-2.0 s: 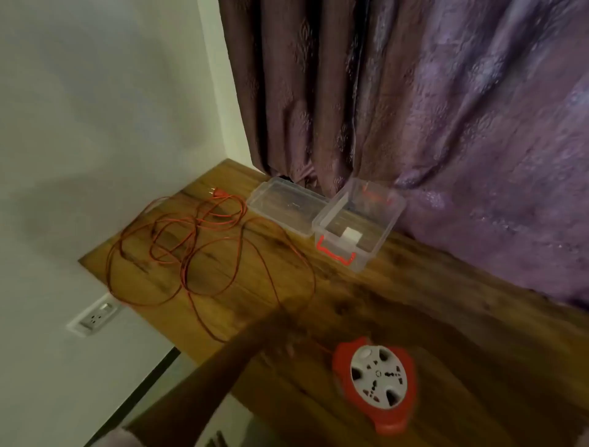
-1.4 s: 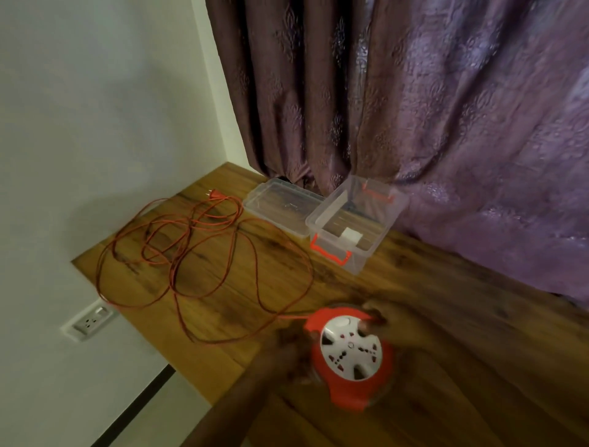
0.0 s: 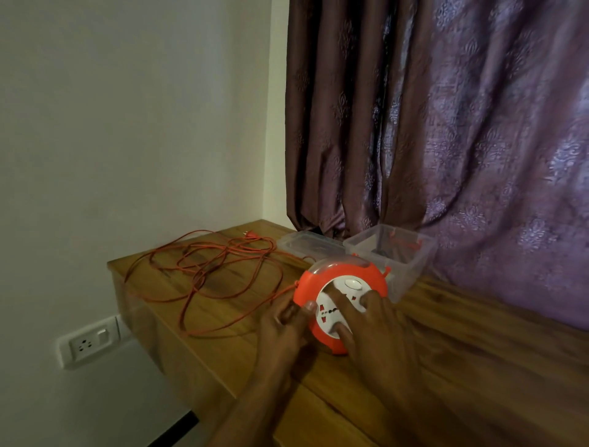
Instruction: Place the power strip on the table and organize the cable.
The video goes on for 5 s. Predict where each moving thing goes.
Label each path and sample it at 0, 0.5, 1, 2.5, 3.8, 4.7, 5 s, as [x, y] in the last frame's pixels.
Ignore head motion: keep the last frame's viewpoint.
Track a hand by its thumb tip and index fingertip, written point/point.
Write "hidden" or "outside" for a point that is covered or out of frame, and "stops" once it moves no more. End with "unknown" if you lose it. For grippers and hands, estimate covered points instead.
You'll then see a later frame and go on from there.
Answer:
orange and white power strip reel with cord: [341, 303] [347, 304] [344, 303] [348, 299] [349, 296] [336, 287] [341, 293]
left hand: [316, 303]/[312, 290] [309, 296]/[314, 288] [295, 293]/[309, 295] [302, 293]/[318, 295] [304, 296]/[318, 293] [293, 296]/[304, 288] [298, 300]/[311, 293]
right hand: [342, 346]/[334, 296] [341, 323]/[337, 285] [352, 352]/[334, 297] [333, 321]/[348, 279] [336, 306]/[360, 294] [324, 312]/[339, 263] [327, 308]/[342, 267]

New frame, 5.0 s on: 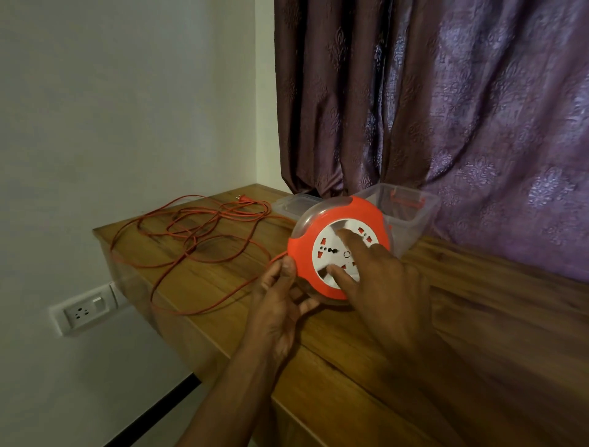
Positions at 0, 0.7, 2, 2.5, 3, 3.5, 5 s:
orange and white power strip reel with cord: [339, 251] [346, 256] [348, 254] [348, 255] [350, 250] [365, 246] [355, 244]
left hand: [292, 259]/[306, 252] [303, 260]/[318, 256] [318, 262]/[325, 251] [320, 266]/[324, 257] [321, 247]/[322, 244] [331, 240]/[332, 236] [325, 242]/[331, 237]
right hand: [324, 266]/[340, 222] [356, 245]/[365, 256] [333, 261]/[361, 227] [364, 237]/[371, 250] [344, 269]/[344, 224] [355, 252]/[373, 219] [341, 247]/[369, 222]

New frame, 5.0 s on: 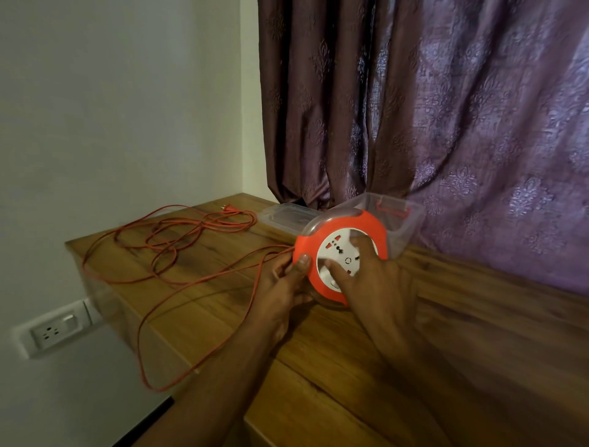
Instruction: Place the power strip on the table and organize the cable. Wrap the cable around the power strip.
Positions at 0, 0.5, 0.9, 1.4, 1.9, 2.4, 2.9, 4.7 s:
orange and white power strip reel with cord: [341, 256] [331, 250] [336, 255] [344, 263] [338, 252] [343, 254] [344, 254] [343, 271]
left hand: [310, 255]/[316, 249] [301, 249]/[307, 247] [305, 252]/[307, 247] [313, 254]/[320, 248] [323, 261]/[327, 268] [315, 271]/[322, 267] [314, 266]/[321, 268] [313, 260]/[316, 252]
right hand: [327, 259]/[354, 233] [339, 258]/[345, 225] [331, 271]/[331, 230] [332, 259]/[359, 243] [285, 262]/[302, 276] [282, 264]/[297, 272] [285, 260]/[300, 272] [251, 150]/[254, 143]

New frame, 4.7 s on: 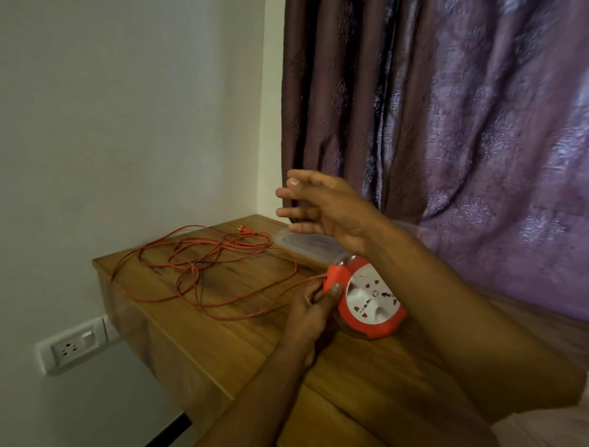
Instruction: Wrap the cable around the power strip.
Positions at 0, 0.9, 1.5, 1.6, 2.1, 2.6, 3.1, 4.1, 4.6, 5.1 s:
orange and white power strip reel with cord: [366, 296] [354, 279] [364, 287] [365, 287] [355, 282] [360, 287] [371, 290] [376, 275] [367, 276] [373, 279]
left hand: [337, 285]/[339, 277] [324, 274]/[327, 270] [336, 280]/[341, 280] [336, 279]/[340, 278] [327, 274]/[331, 273] [333, 277]/[335, 274] [343, 281]/[348, 278] [341, 266]/[346, 263] [335, 264]/[341, 261] [341, 268]/[348, 266]
right hand: [287, 182]/[286, 174] [362, 303]/[338, 274] [355, 301]/[362, 261] [351, 300]/[365, 261] [367, 289]/[382, 253] [357, 302]/[358, 264] [368, 288]/[388, 273] [368, 291]/[375, 254] [376, 305]/[354, 275] [372, 303]/[361, 264]

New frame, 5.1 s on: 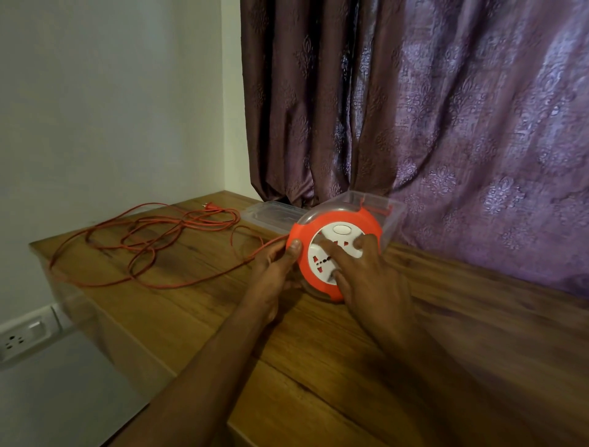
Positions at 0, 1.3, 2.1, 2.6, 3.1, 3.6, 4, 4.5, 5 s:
right hand: [335, 275]/[323, 236] [333, 273]/[324, 236] [341, 279]/[320, 246] [340, 279]/[320, 242] [331, 264]/[345, 234] [337, 285]/[317, 258] [330, 275]/[335, 237] [331, 281]/[315, 258] [341, 282]/[323, 245]

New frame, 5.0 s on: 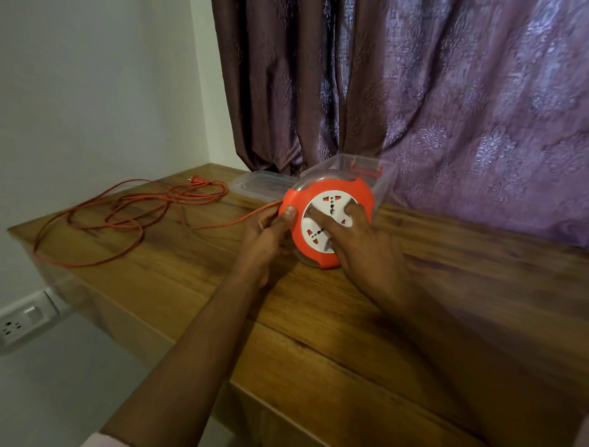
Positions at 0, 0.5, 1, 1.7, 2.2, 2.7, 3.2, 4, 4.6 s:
right hand: [333, 243]/[313, 208] [322, 227]/[340, 200] [322, 241]/[304, 218] [316, 237]/[328, 200] [337, 240]/[318, 206] [329, 244]/[307, 211] [332, 243]/[315, 203] [323, 235]/[330, 202] [327, 246]/[305, 216]

